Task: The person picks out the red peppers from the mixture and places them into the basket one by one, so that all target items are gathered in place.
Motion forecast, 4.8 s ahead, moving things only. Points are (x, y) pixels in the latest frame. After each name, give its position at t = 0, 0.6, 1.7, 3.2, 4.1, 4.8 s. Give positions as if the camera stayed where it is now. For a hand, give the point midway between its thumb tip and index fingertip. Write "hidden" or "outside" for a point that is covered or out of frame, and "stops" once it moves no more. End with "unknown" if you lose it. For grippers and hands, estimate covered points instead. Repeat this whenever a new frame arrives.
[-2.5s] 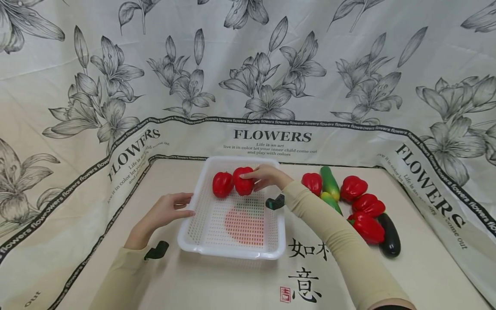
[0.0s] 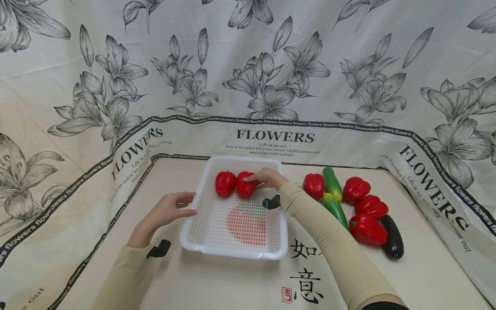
right hand: (255, 179) (259, 180) (262, 186) (309, 187) (341, 195) (365, 203)

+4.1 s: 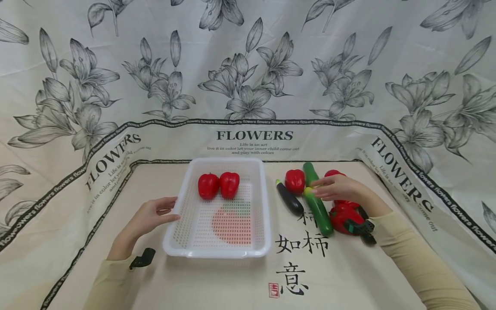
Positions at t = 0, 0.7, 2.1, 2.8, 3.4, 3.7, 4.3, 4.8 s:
right hand: (319, 188) (341, 194) (358, 205) (354, 210) (353, 213) (351, 214) (349, 216) (347, 217)

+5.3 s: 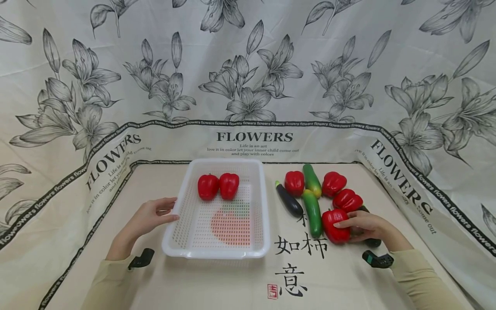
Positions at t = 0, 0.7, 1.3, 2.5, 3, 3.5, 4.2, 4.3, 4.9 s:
red bell pepper: (337, 225) (337, 223) (332, 215) (309, 203) (294, 197) (281, 190) (260, 186) (258, 185) (244, 185)
right hand: (346, 220) (346, 217) (342, 211) (316, 198) (304, 191) (289, 184) (268, 181) (265, 181) (251, 180)

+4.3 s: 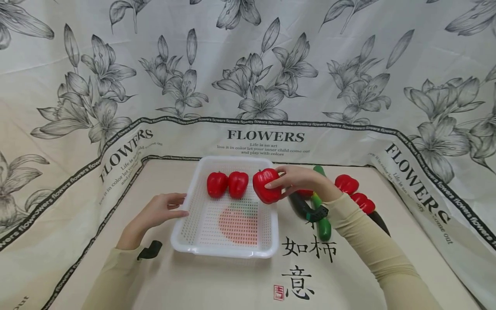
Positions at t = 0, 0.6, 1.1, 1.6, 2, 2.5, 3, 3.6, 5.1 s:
red bell pepper: (267, 185) (254, 184) (242, 185) (234, 188) (229, 190) (223, 194) (218, 198) (214, 201) (210, 209)
right hand: (275, 181) (261, 180) (250, 182) (241, 185) (235, 187) (229, 191) (224, 194) (221, 196) (224, 202)

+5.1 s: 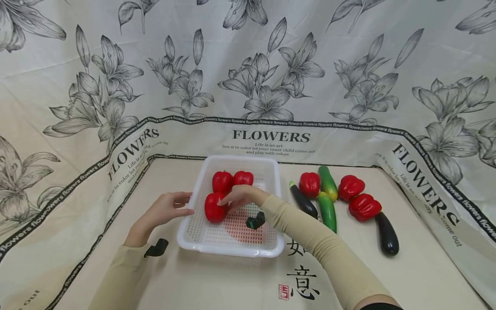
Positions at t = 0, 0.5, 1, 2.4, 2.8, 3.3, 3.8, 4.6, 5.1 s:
right hand: (229, 201) (235, 203) (241, 200) (283, 183) (298, 183) (317, 183) (335, 186) (360, 191) (375, 195)

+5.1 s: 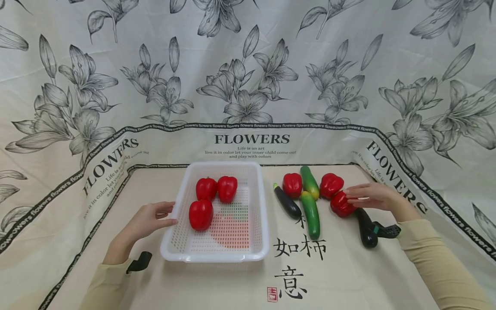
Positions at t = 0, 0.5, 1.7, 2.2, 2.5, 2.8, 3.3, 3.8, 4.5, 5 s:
right hand: (353, 190) (362, 195) (360, 194) (358, 196) (356, 197) (355, 197) (355, 197) (354, 198) (352, 200) (349, 200)

